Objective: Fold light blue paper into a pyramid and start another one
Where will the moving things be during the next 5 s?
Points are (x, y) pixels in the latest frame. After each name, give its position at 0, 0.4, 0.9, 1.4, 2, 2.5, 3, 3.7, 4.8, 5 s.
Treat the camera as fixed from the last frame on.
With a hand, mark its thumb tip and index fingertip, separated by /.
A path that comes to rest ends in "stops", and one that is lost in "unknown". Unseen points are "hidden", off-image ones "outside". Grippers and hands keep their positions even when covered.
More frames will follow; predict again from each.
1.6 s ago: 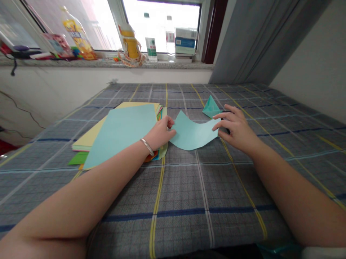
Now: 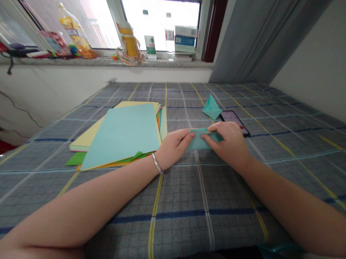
left hand: (195, 134)/(196, 142) (194, 133)/(191, 144) (192, 131)/(197, 122) (180, 122)/(183, 120) (179, 122)/(180, 117) (179, 122)/(182, 118) (181, 132)/(182, 134) (181, 135)/(184, 136) (193, 150)/(195, 138) (193, 151)/(195, 138)
right hand: (202, 135)/(208, 134) (202, 135)/(208, 132) (199, 137)/(199, 129) (209, 129)/(205, 124) (212, 126)/(211, 120) (214, 125)/(214, 120) (209, 130)/(207, 128) (209, 134)/(206, 134) stops

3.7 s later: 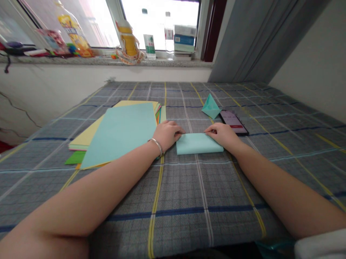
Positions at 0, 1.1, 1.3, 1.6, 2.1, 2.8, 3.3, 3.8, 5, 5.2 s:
light blue folded paper sheet: (198, 143) (199, 144) (199, 145) (199, 145) (195, 145) (194, 146) (196, 146) (197, 147) (195, 138) (195, 136)
left hand: (180, 134)/(183, 135) (192, 148)/(195, 137) (193, 150)/(194, 137) (193, 150)/(194, 138) (193, 150)/(191, 136) (192, 158)/(192, 137) (182, 161)/(187, 138) (178, 162)/(186, 138) (192, 149)/(189, 147) (193, 146)/(191, 144)
right hand: (208, 133)/(205, 133) (208, 132)/(205, 133) (209, 132)/(205, 133) (204, 131)/(200, 129) (192, 150)/(189, 134) (194, 159)/(191, 134) (206, 158)/(200, 135) (217, 157)/(210, 134) (199, 149)/(195, 145) (198, 145)/(197, 144)

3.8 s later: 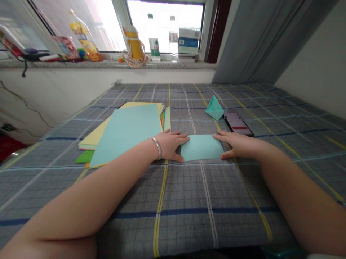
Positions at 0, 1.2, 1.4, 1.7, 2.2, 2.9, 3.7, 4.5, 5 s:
light blue folded paper sheet: (201, 147) (199, 139) (199, 137) (199, 136) (200, 135) (200, 132) (201, 135) stops
left hand: (183, 162)/(190, 139) (196, 150)/(193, 147) (197, 147)/(195, 145) (199, 144)/(195, 144) (194, 141)/(194, 142) (191, 139)/(191, 140) (194, 140)/(193, 141) (198, 141)/(194, 143) (193, 140)/(190, 142)
right hand: (222, 158)/(214, 135) (204, 150)/(199, 146) (202, 146)/(201, 145) (202, 144)/(202, 145) (208, 140)/(206, 142) (223, 133)/(222, 132) (207, 140)/(208, 142) (203, 141)/(203, 144) (207, 140)/(206, 143)

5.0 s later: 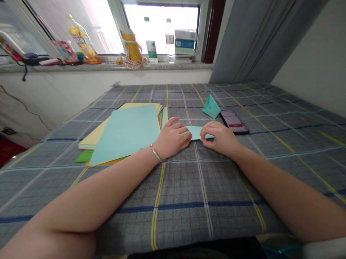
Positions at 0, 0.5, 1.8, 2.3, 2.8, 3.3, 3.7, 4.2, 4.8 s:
light blue folded paper sheet: (196, 133) (196, 131) (201, 133) (201, 134) (200, 133) (201, 125) (201, 126) (201, 120) (197, 129)
left hand: (190, 137)/(187, 140) (185, 137)/(184, 139) (186, 143)/(184, 143) (186, 142)/(184, 143) (186, 139)/(182, 129) (183, 131)/(183, 130) (187, 135)/(189, 133) (185, 130)/(185, 135) (180, 132)/(186, 125)
right hand: (203, 138)/(203, 140) (210, 136)/(210, 137) (215, 142)/(215, 143) (226, 141)/(227, 143) (213, 137)/(214, 125) (217, 131)/(216, 127) (217, 128)/(214, 119) (211, 134)/(217, 106) (209, 142)/(201, 136)

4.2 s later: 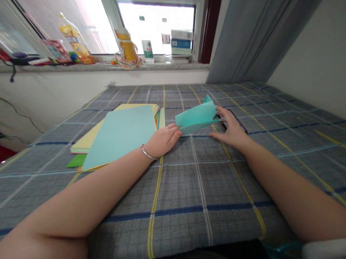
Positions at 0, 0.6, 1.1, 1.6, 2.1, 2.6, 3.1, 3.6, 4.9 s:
light blue folded paper sheet: (198, 121) (194, 130) (193, 133) (193, 133) (191, 133) (189, 135) stops
left hand: (182, 132)/(182, 137) (177, 133)/(183, 126) (178, 135)/(184, 129) (183, 136)/(184, 124) (185, 144)/(188, 130) (183, 151)/(188, 147) (186, 156)/(192, 153) (186, 155)/(193, 151) (186, 155)/(195, 149)
right hand: (209, 135)/(215, 107) (207, 143)/(199, 137) (210, 152)/(192, 149) (205, 150)/(199, 152) (199, 141)/(205, 144) (200, 139)/(203, 142) (202, 138)/(205, 141) (201, 138)/(203, 139) (202, 139)/(202, 138)

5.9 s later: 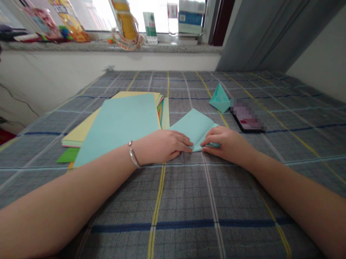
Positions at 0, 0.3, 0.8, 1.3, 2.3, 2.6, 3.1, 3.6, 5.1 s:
left hand: (182, 151)/(192, 155) (182, 148)/(190, 152) (182, 148)/(191, 153) (184, 149)/(190, 154) (185, 152)/(191, 155) (184, 148)/(188, 151) (188, 152)/(196, 153) (195, 156)/(203, 146) (190, 160)/(197, 151)
right hand: (203, 149)/(203, 148) (202, 149)/(203, 148) (204, 144)/(204, 133) (208, 139)/(220, 141) (208, 139)/(214, 139) (208, 139)/(214, 140) (208, 139)/(215, 139) (211, 137)/(212, 134) (200, 148)/(207, 142)

